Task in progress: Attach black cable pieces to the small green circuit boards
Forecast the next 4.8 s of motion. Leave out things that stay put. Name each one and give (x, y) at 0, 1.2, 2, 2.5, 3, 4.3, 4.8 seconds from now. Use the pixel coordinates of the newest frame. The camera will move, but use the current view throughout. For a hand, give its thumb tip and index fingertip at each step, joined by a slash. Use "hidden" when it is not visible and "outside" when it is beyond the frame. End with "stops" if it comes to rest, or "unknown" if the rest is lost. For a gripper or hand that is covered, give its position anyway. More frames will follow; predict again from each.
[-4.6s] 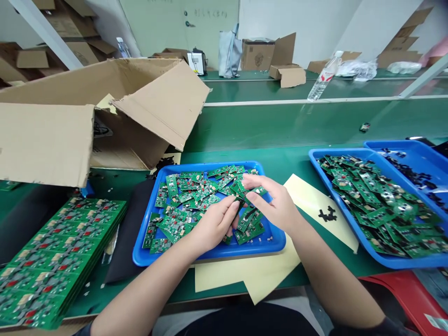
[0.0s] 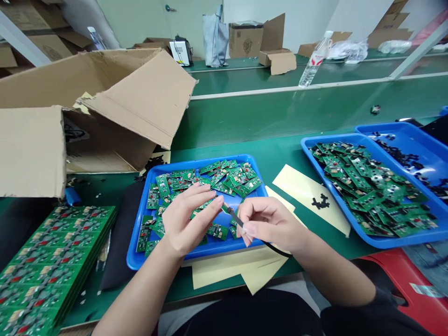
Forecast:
small green circuit board: (224, 207) (223, 214) (226, 229) (232, 213) (230, 210) (233, 213) (228, 223)
thin black cable strip: (256, 235) (240, 210) (259, 244) (242, 220) (237, 221) (239, 200) (235, 210)
left hand: (215, 206)/(225, 203) (215, 212)/(221, 218) (232, 234)/(232, 228) (233, 226)/(241, 197) (232, 224)/(235, 201) (232, 215)/(248, 206) (236, 216)/(247, 215)
right hand: (240, 232)/(248, 233) (246, 214)/(250, 222) (238, 234)/(243, 236) (237, 224)/(244, 230) (236, 217)/(240, 223) (247, 197)/(244, 203) (251, 200)/(232, 206)

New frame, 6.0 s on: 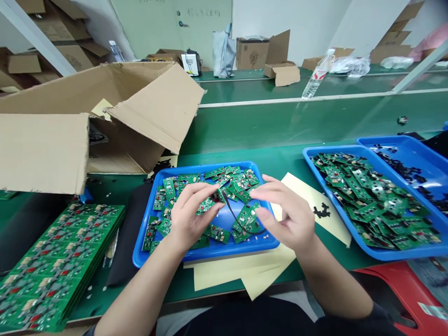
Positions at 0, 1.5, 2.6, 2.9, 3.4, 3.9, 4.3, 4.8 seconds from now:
small green circuit board: (220, 195) (232, 210) (233, 214) (228, 208) (229, 199) (277, 202) hidden hidden
thin black cable strip: (232, 210) (236, 207) (239, 212) (244, 203) (247, 194) (280, 200) (301, 192) (326, 183)
left hand: (222, 203)/(223, 189) (230, 217)/(239, 202) (228, 212)/(236, 206) (223, 200)/(226, 193) (221, 194)/(219, 186) (225, 201)/(222, 181) (199, 182)/(201, 174) (206, 215)/(207, 209)
right hand: (255, 211)/(247, 203) (237, 215)/(236, 220) (244, 205)/(245, 216) (232, 214)/(240, 201) (227, 210)/(239, 187) (266, 206)/(278, 193) unknown

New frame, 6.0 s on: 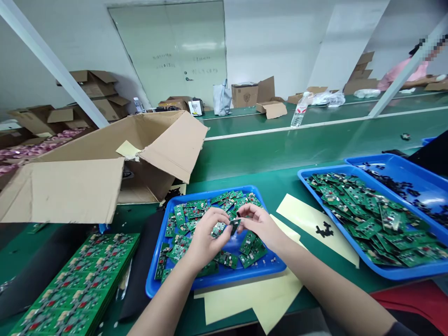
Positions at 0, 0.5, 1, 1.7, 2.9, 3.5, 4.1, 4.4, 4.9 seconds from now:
thin black cable strip: (239, 218) (245, 218) (243, 226) (257, 249) (245, 228) (246, 229) (242, 224) (244, 226) (240, 218)
small green circuit board: (232, 227) (223, 233) (223, 225) (227, 229) (230, 241) (230, 241) (232, 238) (235, 239) (230, 229)
left hand: (229, 226)/(230, 228) (231, 220)/(227, 225) (238, 223)/(227, 229) (241, 229)/(235, 235) (235, 225)/(241, 235) (237, 224)/(241, 238) (240, 224)/(241, 246) (242, 227)/(240, 251) (235, 219)/(235, 242)
right hand: (236, 219)/(240, 214) (242, 219)/(237, 218) (242, 223)/(233, 222) (248, 216)/(244, 216) (243, 230)/(246, 240) (243, 230)/(245, 239) (247, 223)/(249, 232) (245, 223)/(244, 229) (246, 221)/(252, 189)

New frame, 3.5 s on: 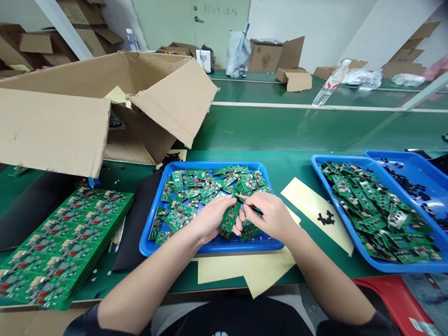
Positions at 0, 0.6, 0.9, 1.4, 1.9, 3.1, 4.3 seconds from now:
thin black cable strip: (249, 205) (245, 200) (248, 202) (245, 194) (249, 187) (249, 202) (271, 229)
small green circuit board: (230, 216) (234, 213) (236, 214) (233, 204) (236, 201) (241, 199) (241, 204)
left hand: (241, 199)/(243, 214) (244, 200)/(242, 222) (245, 203)/(240, 227) (239, 194)/(237, 218) (240, 197)/(247, 209) (245, 207)/(243, 195) (246, 209)/(244, 198)
right hand: (246, 206)/(245, 216) (250, 200)/(251, 209) (250, 199)/(246, 205) (252, 198)/(265, 164) (249, 201)/(256, 171) (256, 209)/(251, 211) (254, 215)/(244, 196)

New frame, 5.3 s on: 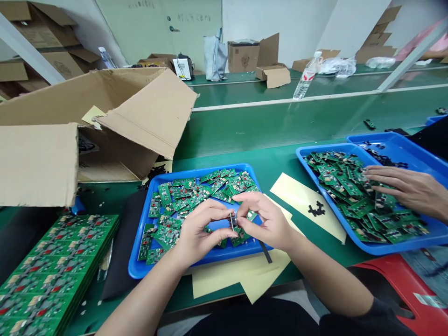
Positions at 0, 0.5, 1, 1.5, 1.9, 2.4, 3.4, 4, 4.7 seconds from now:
thin black cable strip: (260, 240) (252, 230) (236, 201) (236, 206) (232, 213) (220, 204) (232, 210) (246, 235) (247, 237)
small green circuit board: (232, 222) (231, 222) (226, 222) (225, 225) (223, 229) (219, 205) (213, 201) (229, 212) (233, 217)
left hand: (237, 237)/(236, 219) (232, 222)/(240, 219) (228, 210)/(229, 213) (233, 214)/(233, 230) (233, 216)/(230, 232) (225, 213)/(228, 199) (213, 205)/(217, 199) (226, 216)/(230, 207) (234, 227)/(240, 207)
right hand: (238, 222)/(232, 201) (240, 211)/(234, 210) (241, 205)/(236, 201) (243, 202)/(238, 207) (245, 207)/(231, 213) (247, 210)/(250, 186) (267, 179)/(258, 181) (236, 224)/(240, 228) (235, 223)/(240, 227)

